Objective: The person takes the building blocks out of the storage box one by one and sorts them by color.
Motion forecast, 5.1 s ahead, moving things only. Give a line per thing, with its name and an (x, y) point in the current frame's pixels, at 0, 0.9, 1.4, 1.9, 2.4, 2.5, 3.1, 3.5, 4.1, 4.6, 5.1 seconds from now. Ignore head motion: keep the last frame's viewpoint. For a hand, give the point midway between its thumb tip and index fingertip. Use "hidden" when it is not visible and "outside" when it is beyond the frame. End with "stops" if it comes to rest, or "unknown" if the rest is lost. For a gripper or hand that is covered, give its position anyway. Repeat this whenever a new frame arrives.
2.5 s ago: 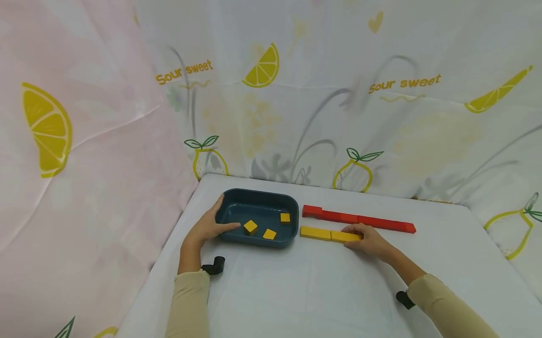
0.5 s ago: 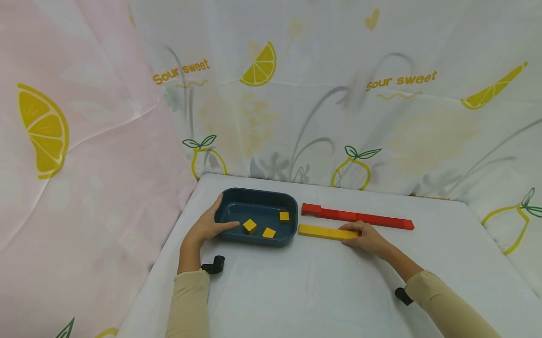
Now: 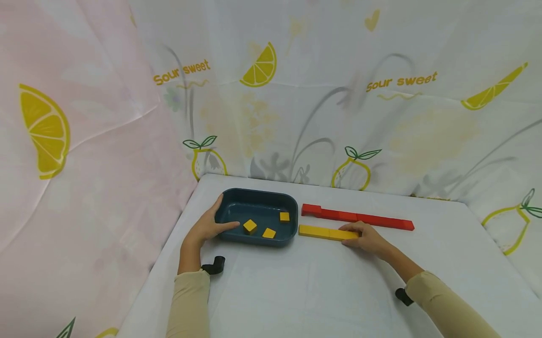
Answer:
right hand: (336, 236) (336, 235) (336, 225) (306, 215) (271, 208) (266, 208) (246, 213) (241, 220) (241, 227) (242, 232) (244, 231)

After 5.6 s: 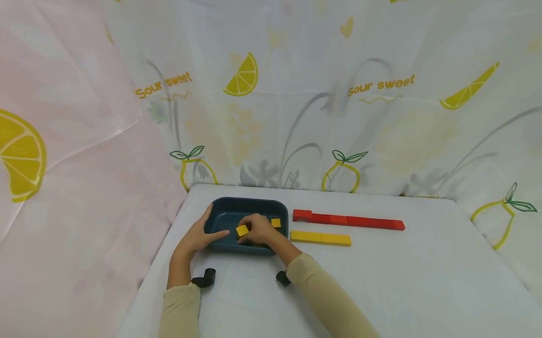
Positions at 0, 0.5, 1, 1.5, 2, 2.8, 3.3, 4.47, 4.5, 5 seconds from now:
yellow cube: (242, 231) (241, 230) (240, 229) (240, 225) (240, 215) (305, 208) (330, 216) (358, 229) (359, 229) (358, 238)
right hand: (232, 237) (232, 235) (231, 234) (230, 229) (230, 220) (295, 214) (321, 219) (350, 230) (350, 232) (350, 239)

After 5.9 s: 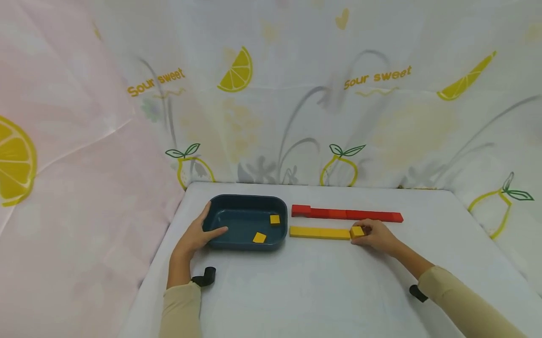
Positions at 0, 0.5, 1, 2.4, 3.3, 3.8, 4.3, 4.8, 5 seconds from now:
right hand: (347, 235) (350, 235) (349, 235) (347, 236) (348, 234) (345, 220) (290, 220) (262, 225) (258, 228)

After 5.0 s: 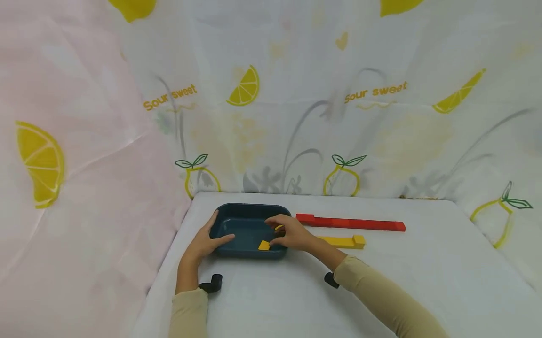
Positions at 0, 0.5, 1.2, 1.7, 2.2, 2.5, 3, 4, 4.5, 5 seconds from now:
yellow cube: (264, 245) (264, 245) (264, 242) (264, 242) (263, 238) (263, 238) (264, 235) (278, 230) (314, 229) (345, 228)
right hand: (263, 234) (253, 243) (254, 245) (255, 244) (255, 239) (255, 239) (256, 237) (270, 233) (306, 232) (337, 231)

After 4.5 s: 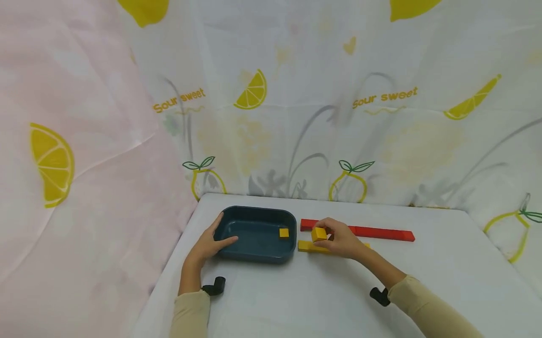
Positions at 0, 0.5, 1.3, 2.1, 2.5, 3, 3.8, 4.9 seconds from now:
yellow cube: (318, 235) (350, 234) (379, 237) (378, 248) stops
right hand: (309, 237) (342, 237) (371, 240) (369, 251) (367, 253) stops

